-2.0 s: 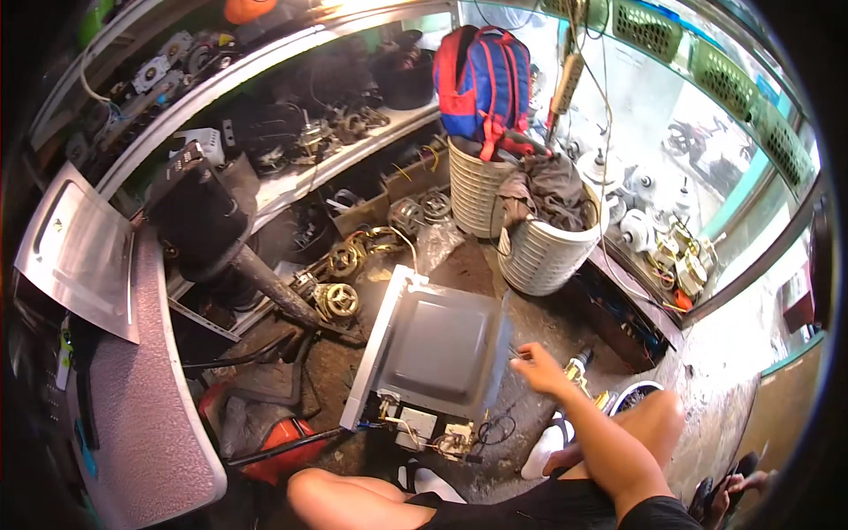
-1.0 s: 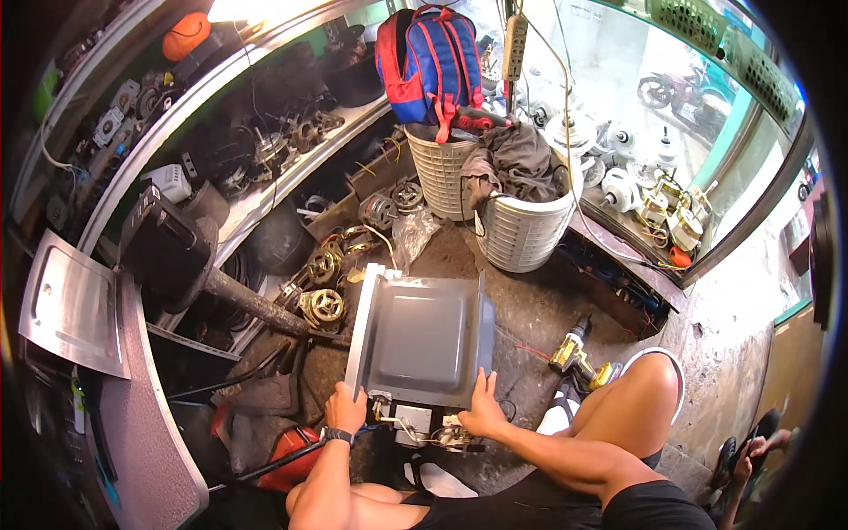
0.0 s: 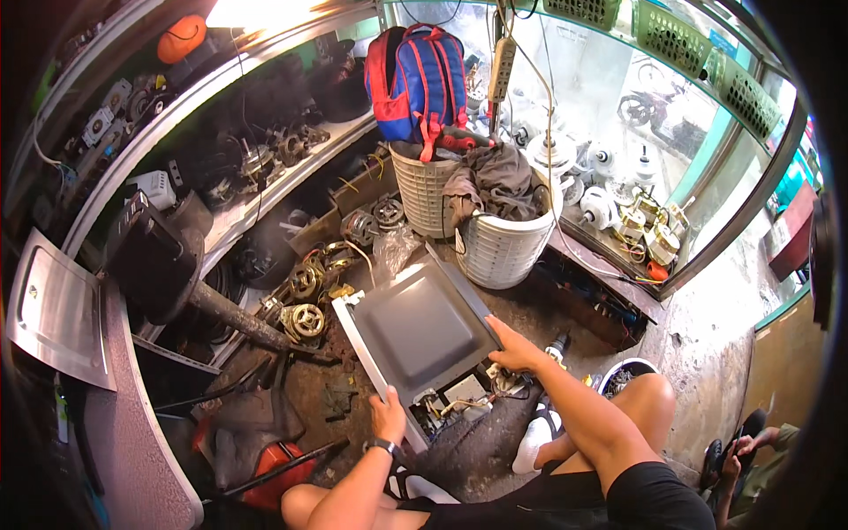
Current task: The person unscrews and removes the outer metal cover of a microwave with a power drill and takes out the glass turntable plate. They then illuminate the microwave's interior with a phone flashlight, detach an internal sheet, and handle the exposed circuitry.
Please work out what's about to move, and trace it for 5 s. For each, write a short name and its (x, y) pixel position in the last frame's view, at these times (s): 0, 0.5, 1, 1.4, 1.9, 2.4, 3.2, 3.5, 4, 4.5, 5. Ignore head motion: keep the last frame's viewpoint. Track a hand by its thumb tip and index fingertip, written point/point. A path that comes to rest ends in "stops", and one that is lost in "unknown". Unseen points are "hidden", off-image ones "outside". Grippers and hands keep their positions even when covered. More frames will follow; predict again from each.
silver microwave oven without outer cover: (424, 344) (427, 349) (419, 348) (411, 357) (399, 359) (422, 343) (404, 338) (415, 334) (416, 334) (419, 328) (412, 334)
left hand: (392, 389)/(381, 397) (358, 350)/(362, 348) (320, 304)/(333, 302) (304, 318)/(318, 316) (281, 340)/(289, 338) (313, 298)/(316, 303) (305, 285)/(297, 281) (339, 314)/(314, 302) (461, 415)/(456, 412) (475, 402)/(464, 401) (476, 401)/(469, 401)
right hand: (494, 355)/(488, 320) (560, 361)/(554, 366) (515, 372)/(506, 370) (514, 371)/(500, 371) (489, 332)/(475, 335) (516, 321)/(500, 328) (512, 328)/(491, 334) (526, 320)/(512, 326) (526, 312)/(511, 321) (530, 297)/(513, 307) (527, 303)/(511, 311)

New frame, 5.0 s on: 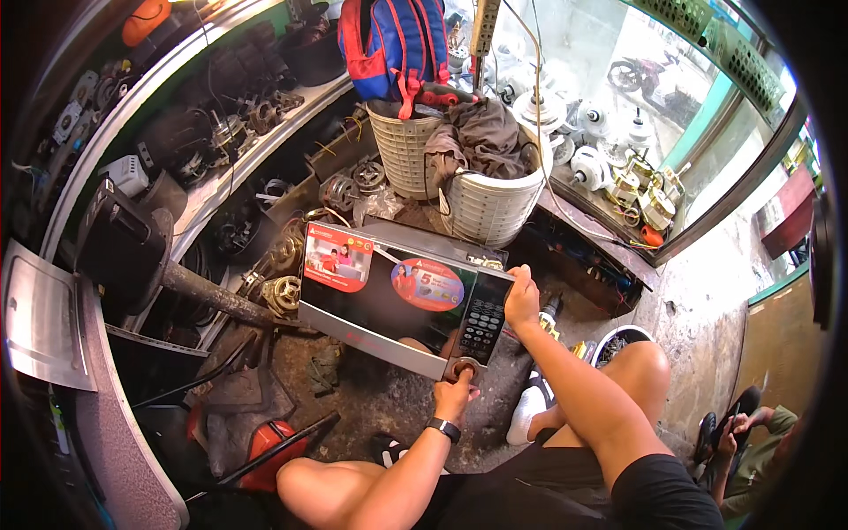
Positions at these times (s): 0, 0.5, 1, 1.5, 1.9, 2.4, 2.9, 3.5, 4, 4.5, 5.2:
silver microwave oven without outer cover: (404, 299) (409, 290) (407, 292) (403, 291) (408, 294) (408, 291) (412, 288) (407, 286) (407, 286) (420, 281) (412, 281)
round glass turntable plate: hidden hidden (404, 306) (404, 306) (404, 306) (404, 306) (404, 306) (398, 298) (397, 299) (329, 350) (134, 525)
left hand: (472, 369)/(465, 369) (449, 374)/(445, 364) (289, 411)/(332, 413) (187, 380)/(236, 371) (160, 353)/(185, 333) (183, 377)/(189, 366) (384, 290)/(372, 299) (396, 291)/(381, 299) (388, 282)/(393, 278) (352, 345)/(340, 329) unknown
right hand: (524, 266)/(507, 274) (530, 258)/(512, 268) (527, 257)/(509, 269) (528, 257)/(510, 270) (527, 262)/(511, 273) (534, 257)/(516, 271) (531, 263)/(516, 272) (527, 258)/(510, 270) (523, 256)/(507, 266) (527, 247)/(508, 264) (529, 243)/(510, 257)

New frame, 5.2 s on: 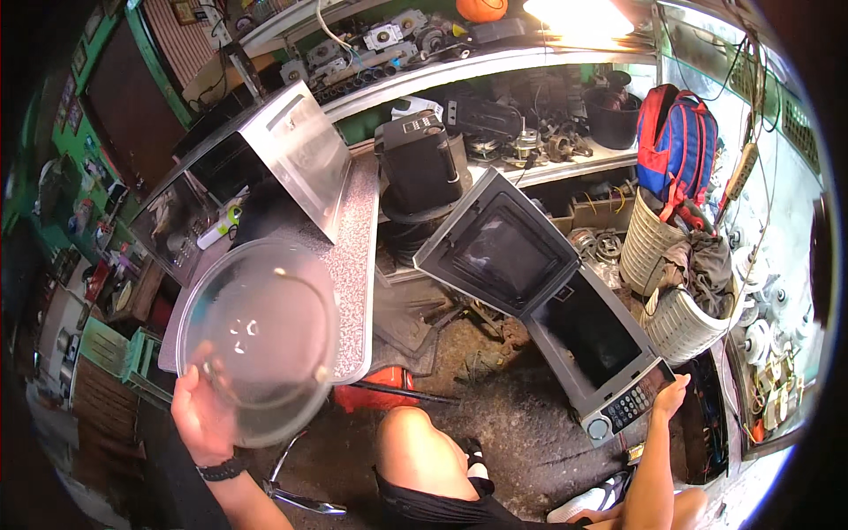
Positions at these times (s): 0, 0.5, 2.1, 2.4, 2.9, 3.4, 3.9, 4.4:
round glass turntable plate: (257, 342) (259, 304) (540, 393) (532, 393) (528, 399) (542, 378) (411, 383) (270, 316)
left hand: (188, 371)/(203, 345) (200, 335)/(216, 315) (501, 412)/(507, 395) (498, 413)/(501, 397) (496, 418)/(500, 403) (495, 404)/(500, 385) (300, 412)/(313, 369) (210, 335)/(216, 319)
right hand: (688, 373)/(669, 376) (687, 376)/(666, 382) (692, 386)/(668, 392) (694, 387)/(670, 392) (697, 390)/(674, 395) (689, 383)/(669, 389) (691, 374)/(670, 379) (692, 371)/(674, 376)

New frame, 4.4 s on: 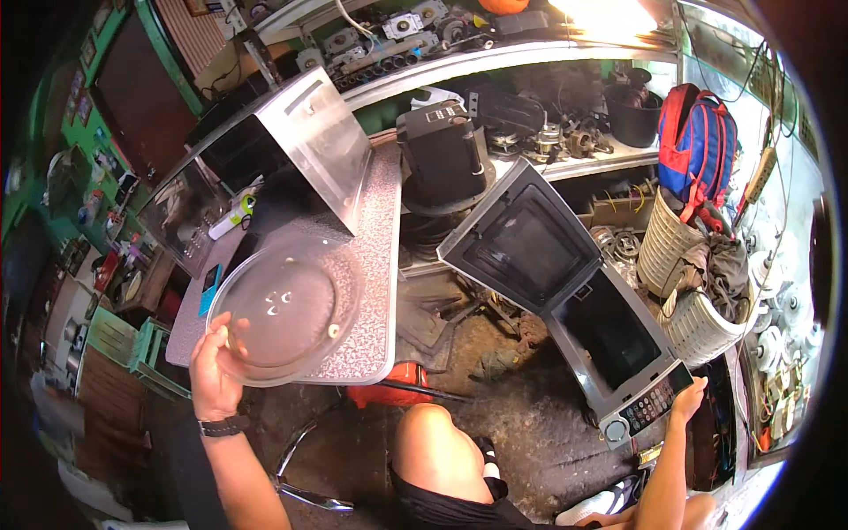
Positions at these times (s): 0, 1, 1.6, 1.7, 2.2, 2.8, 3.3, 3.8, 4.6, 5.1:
round glass turntable plate: (285, 310) (297, 303) (284, 281) (280, 280) (278, 285) (271, 285) (274, 256) stops
turquoise keypad phone: (209, 291) (209, 291) (209, 291) (209, 291) (209, 291) (209, 291) (209, 291) (209, 291) (205, 295) (356, 367)
left hand: (220, 328)/(227, 312) (245, 303)/(235, 288) (218, 289)/(226, 297) (218, 296)/(226, 302) (218, 309)/(222, 300) (290, 337)/(272, 306) (305, 294)/(296, 272) (292, 304)/(285, 282) (215, 294)/(203, 278) (292, 433)/(309, 409)

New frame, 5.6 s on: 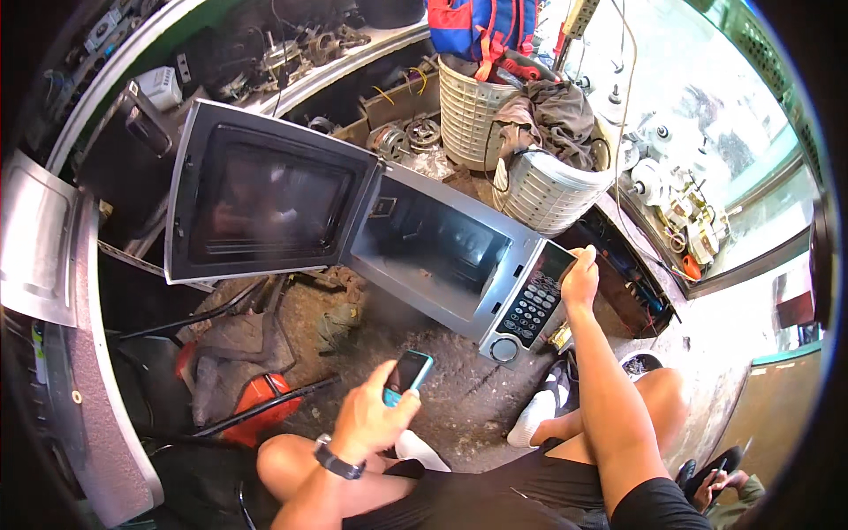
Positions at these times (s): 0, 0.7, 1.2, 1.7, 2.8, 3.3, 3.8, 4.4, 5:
turquoise keypad phone: (405, 378) (340, 323) (365, 314) (362, 291) (406, 341) (366, 317) (298, 299) (355, 300) (465, 334)
left hand: (412, 398)/(394, 368) (345, 349)/(338, 319) (367, 343)/(365, 316) (364, 311)/(356, 290) (390, 373)/(397, 350) (367, 345)/(366, 318) (315, 328)/(303, 298) (355, 317)/(361, 293) (455, 349)/(470, 318)
right hand: (589, 245)/(566, 256) (606, 251)/(583, 257) (613, 252)/(587, 259) (614, 251)/(586, 262) (615, 251)/(584, 261) (615, 252)/(584, 262) (610, 247)/(586, 260) (599, 229)/(599, 230) (544, 224)/(558, 225)

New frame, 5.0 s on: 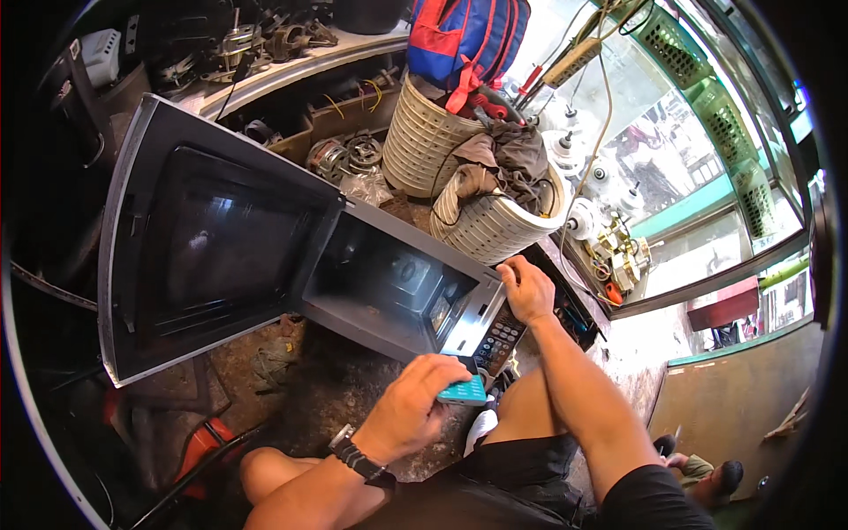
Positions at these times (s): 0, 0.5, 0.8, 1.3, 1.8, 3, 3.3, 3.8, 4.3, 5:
turquoise keypad phone: (460, 387) (463, 379) (448, 338) (465, 304) (490, 282) (501, 277) stops
left hand: (447, 401)/(469, 374) (451, 394)/(472, 368) (448, 356)/(457, 331) (462, 314)/(462, 288) (435, 309)/(447, 301) (449, 307)/(450, 305) (445, 306)/(450, 304) (440, 305)/(449, 303) (440, 301)/(452, 306) (453, 308)/(450, 301)
right hand: (504, 267)/(512, 266) (498, 278)/(503, 267) (488, 304)/(488, 289) (474, 317)/(470, 300) (487, 292)/(487, 278) (497, 292)/(500, 276) stops

